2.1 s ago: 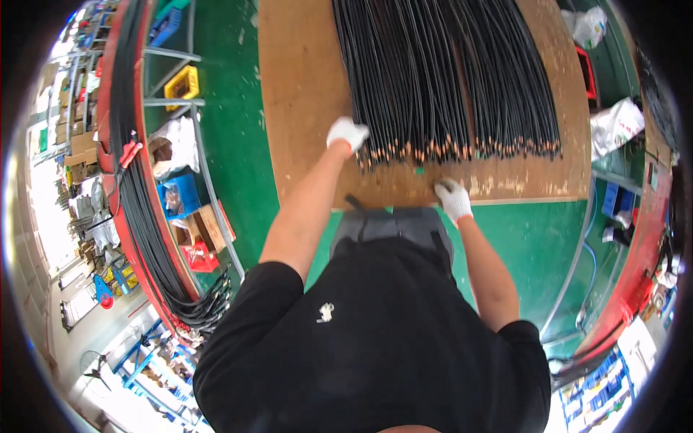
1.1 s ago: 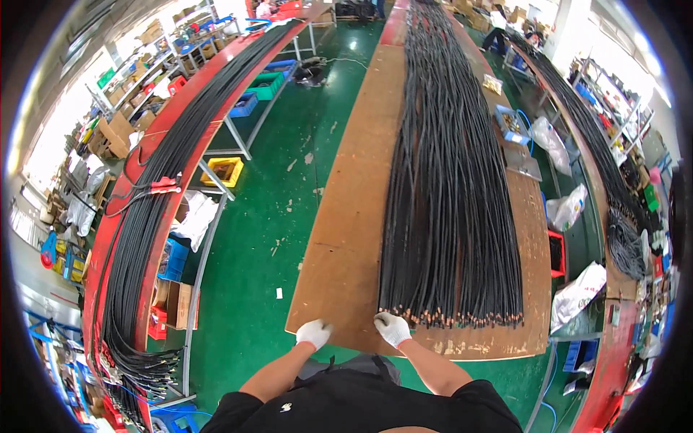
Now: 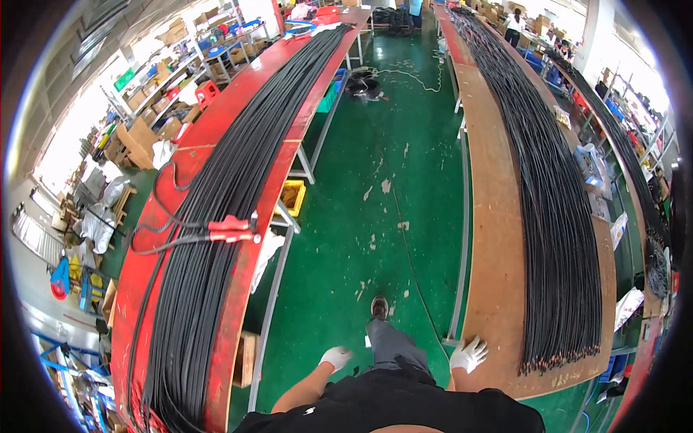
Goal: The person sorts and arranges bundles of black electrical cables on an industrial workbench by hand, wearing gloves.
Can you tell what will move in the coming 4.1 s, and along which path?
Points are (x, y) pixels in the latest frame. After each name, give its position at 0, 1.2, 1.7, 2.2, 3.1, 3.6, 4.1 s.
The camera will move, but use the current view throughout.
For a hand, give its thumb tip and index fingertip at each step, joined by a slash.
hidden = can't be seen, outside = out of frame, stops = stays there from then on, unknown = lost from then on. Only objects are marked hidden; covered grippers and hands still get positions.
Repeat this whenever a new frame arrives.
left hand: (350, 353)/(346, 355) (337, 145)/(333, 151) (371, 102)/(370, 104) (382, 75)/(378, 80) (391, 53)/(390, 56) (396, 30)/(395, 33) (396, 28)/(395, 30)
right hand: (458, 341)/(476, 335) (425, 182)/(425, 185) (436, 96)/(436, 100) (442, 81)/(443, 85) (428, 37)/(428, 39) (433, 43)/(433, 43) (426, 28)/(426, 29)

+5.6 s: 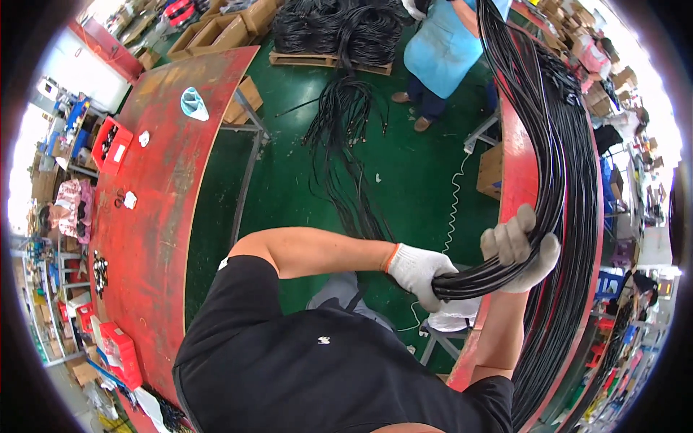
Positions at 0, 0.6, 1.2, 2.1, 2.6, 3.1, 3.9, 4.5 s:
long bundle of black copper-tipped cables: (547, 195) (563, 331) (599, 369) (522, 385) outside outside outside outside
left hand: (432, 313)/(440, 303) outside (582, 411)/(578, 412) (433, 414)/(432, 416) outside outside outside outside
right hand: (557, 244)/(528, 236) (431, 368)/(416, 347) outside/(447, 424) outside/(497, 426) outside outside outside outside

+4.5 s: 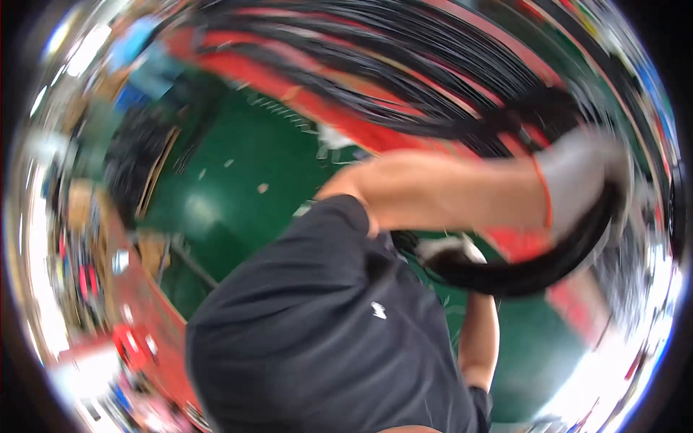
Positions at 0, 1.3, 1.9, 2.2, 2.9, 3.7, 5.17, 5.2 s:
long bundle of black copper-tipped cables: (531, 114) (601, 300) (622, 339) (631, 315) (626, 340) (625, 354) (621, 375) (620, 375)
left hand: (619, 185)/(623, 196) (580, 325)/(580, 325) (617, 387)/(615, 389) (636, 362)/(637, 362) (634, 355)/(632, 355) (632, 361)/(629, 363) (622, 368)/(620, 370) (621, 369)/(619, 371)
right hand: (459, 229)/(449, 246) (598, 375)/(588, 361) (579, 363)/(581, 353) (556, 382)/(547, 391) (580, 401)/(573, 405) (587, 408)/(581, 410) (597, 418)/(592, 416) (598, 417)/(593, 415)

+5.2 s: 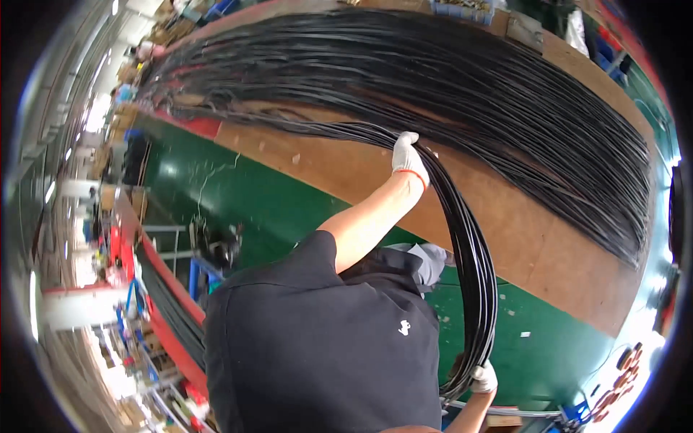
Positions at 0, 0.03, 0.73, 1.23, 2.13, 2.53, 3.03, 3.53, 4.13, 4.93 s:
long bundle of black copper-tipped cables: (374, 134) (376, 138) (517, 215) (590, 269) (564, 285) (561, 263) (528, 230) (536, 252) (574, 247) (594, 234)
left hand: (403, 129)/(405, 136) (410, 135)/(411, 144) (530, 211)/(532, 220) (593, 263)/(594, 266) (590, 290)/(586, 287) (594, 273)/(582, 267) (594, 259)/(580, 262) (592, 253)/(585, 246) (609, 257)/(599, 268) (626, 270)/(613, 280)
right hand: (462, 370)/(452, 357) (477, 368)/(463, 357) (577, 370)/(567, 361) (609, 305)/(598, 313) (597, 299)/(593, 298) (543, 243)/(532, 232) (492, 210)/(488, 203) (549, 244)/(542, 241) (581, 243)/(581, 255) (603, 256)/(598, 261)

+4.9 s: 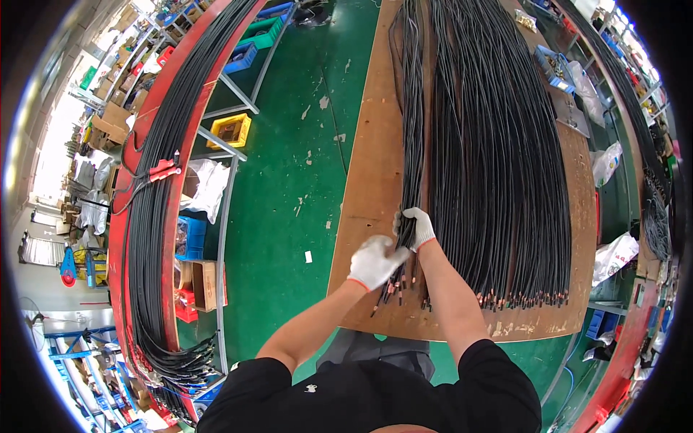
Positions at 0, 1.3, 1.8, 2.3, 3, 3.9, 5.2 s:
long bundle of black copper-tipped cables: (413, 130) (404, 126) (404, 110) (396, 91) (399, 127) (391, 214) (389, 218)
left hand: (396, 249)/(378, 241) (401, 192)/(399, 197) (398, 214)/(383, 195) (393, 206)/(381, 190) (398, 246)/(384, 237) (379, 249)/(369, 250) (381, 254)/(377, 259)
right hand: (400, 210)/(393, 205) (416, 204)/(407, 209) (393, 210)/(385, 211) (376, 128)/(371, 139) (382, 186)/(387, 189) (388, 233)/(392, 237) (382, 236)/(383, 234)

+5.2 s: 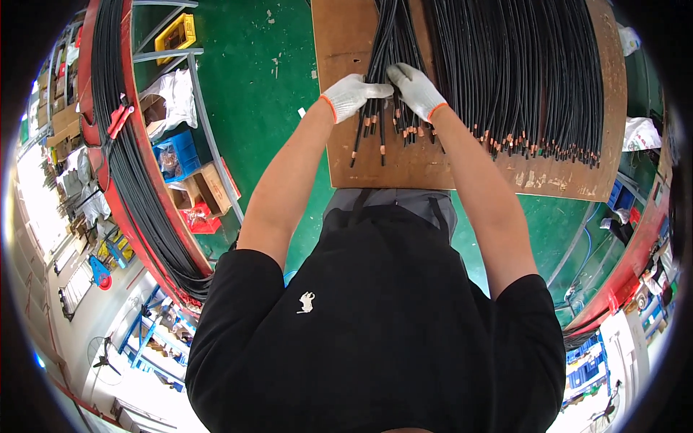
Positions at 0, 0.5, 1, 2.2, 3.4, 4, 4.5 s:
long bundle of black copper-tipped cables: (394, 45) (389, 43) (404, 51) (389, 19) outside (396, 41) (394, 50)
right hand: (388, 68)/(390, 67) (388, 91)/(390, 90) (406, 86)/(404, 81) (398, 82)/(403, 76) (400, 91)/(410, 94) (393, 74)/(401, 83) (409, 82)/(416, 88)

